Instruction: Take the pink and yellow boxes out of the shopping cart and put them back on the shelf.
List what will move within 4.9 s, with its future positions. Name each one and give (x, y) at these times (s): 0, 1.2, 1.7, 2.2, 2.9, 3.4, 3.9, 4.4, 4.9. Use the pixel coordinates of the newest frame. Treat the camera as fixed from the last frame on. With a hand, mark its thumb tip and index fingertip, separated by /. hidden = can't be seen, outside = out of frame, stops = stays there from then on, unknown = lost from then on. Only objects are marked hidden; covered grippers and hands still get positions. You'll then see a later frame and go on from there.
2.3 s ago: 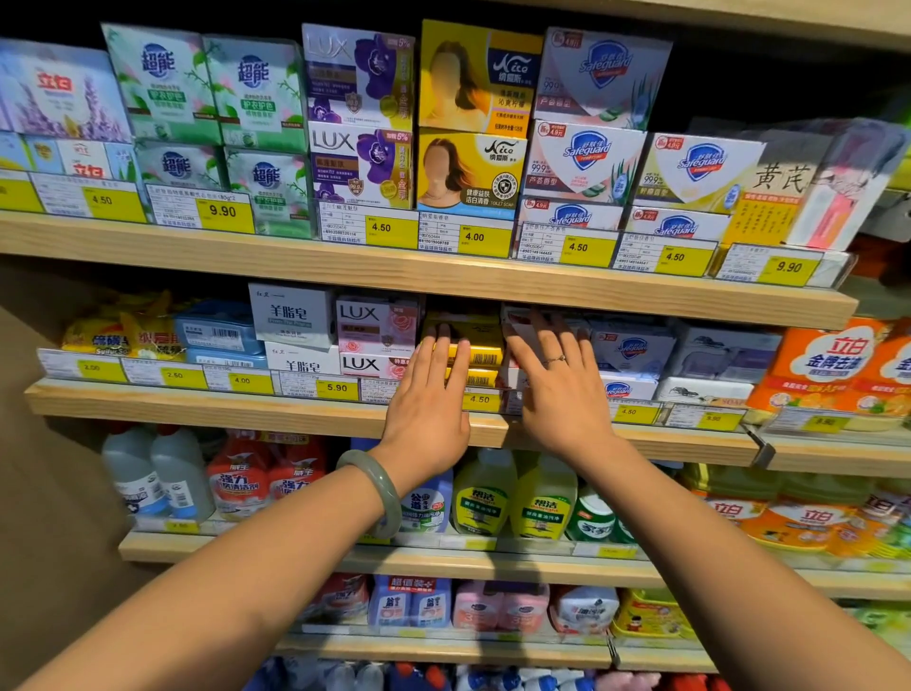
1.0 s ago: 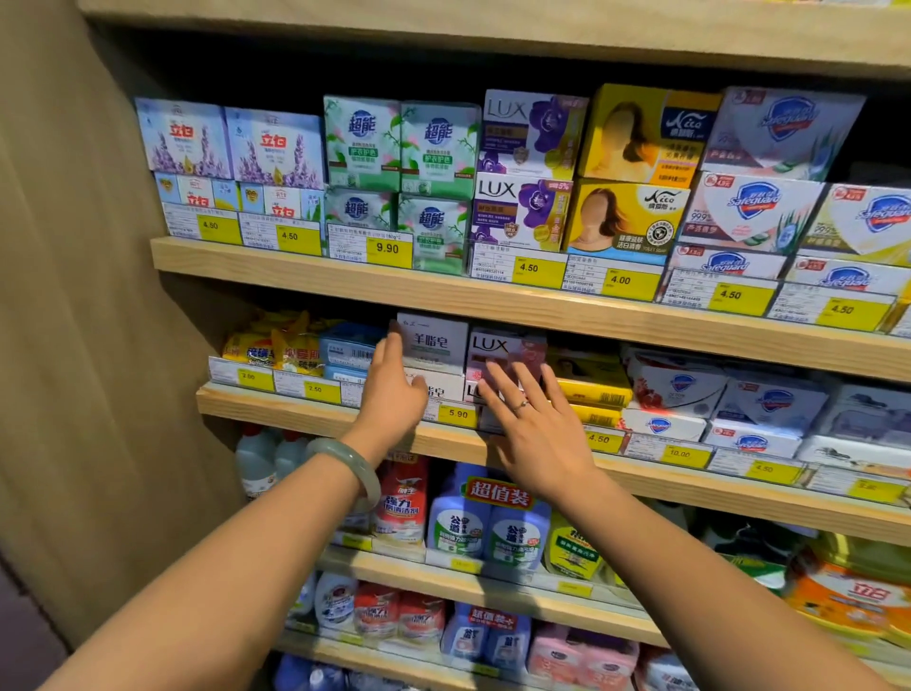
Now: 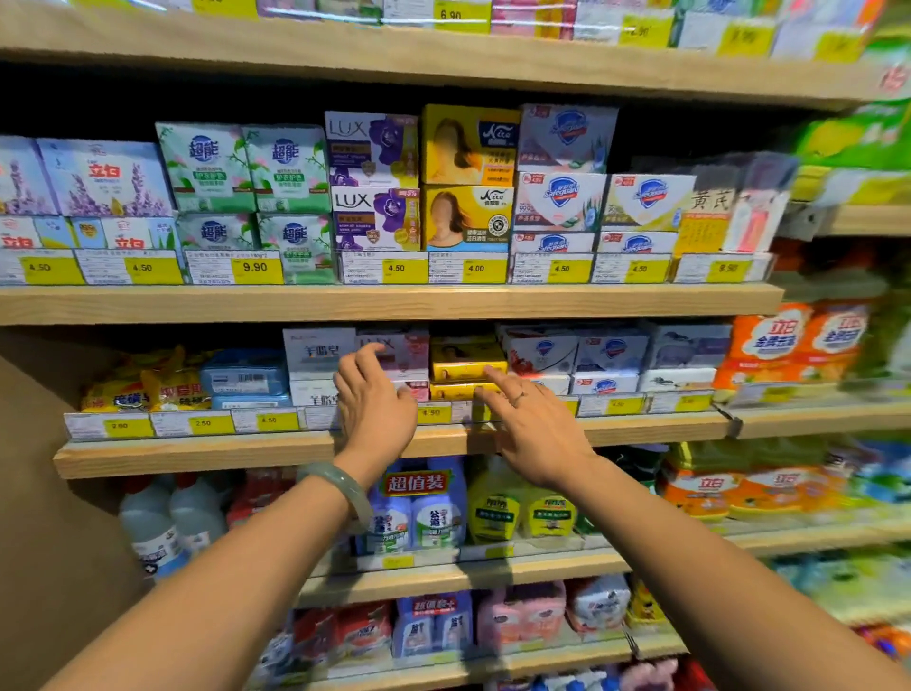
left hand: (408, 393)/(387, 352) outside outside outside/(901, 303) outside/(873, 282) (894, 372)/outside (895, 373)/outside outside outside
right hand: (509, 436)/(485, 385) outside outside outside outside outside outside outside outside

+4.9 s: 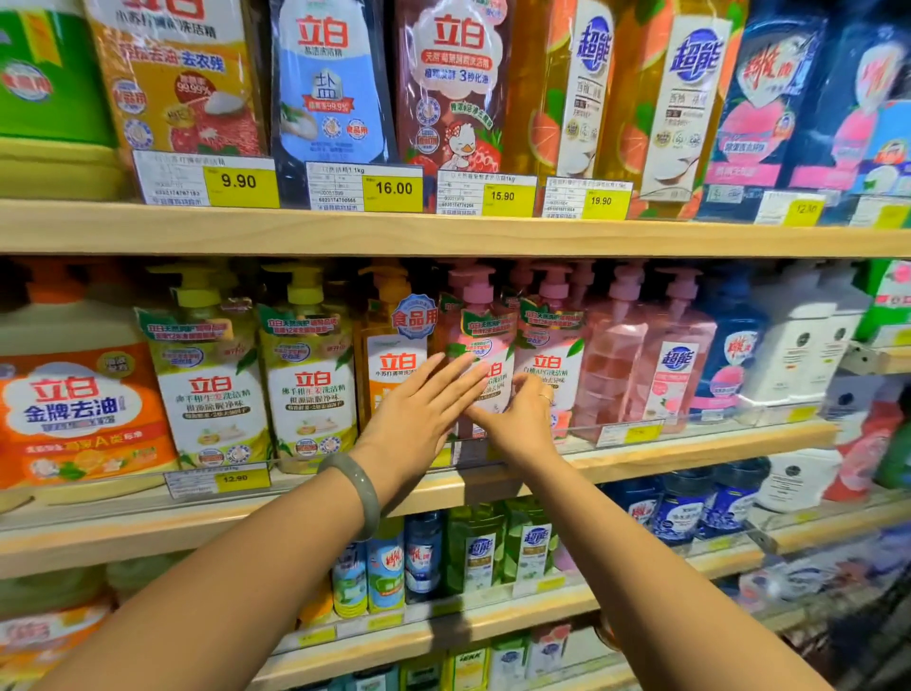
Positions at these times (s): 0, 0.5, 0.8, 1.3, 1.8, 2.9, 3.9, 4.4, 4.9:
left hand: (459, 420)/(488, 367) (468, 428)/(490, 374) (513, 417)/(528, 359) (560, 359)/(526, 296) (546, 371)/(527, 331) (610, 396)/(615, 333) (624, 372)/(611, 316) (607, 401)/(597, 322) (610, 396)/(600, 316)
right hand: (461, 408)/(506, 384) (509, 383)/(544, 372) (559, 349)/(591, 323) (558, 330)/(583, 335) (561, 353)/(587, 339) (623, 361)/(652, 332) (622, 354)/(639, 319) (651, 406)/(672, 321) (643, 401)/(647, 326)

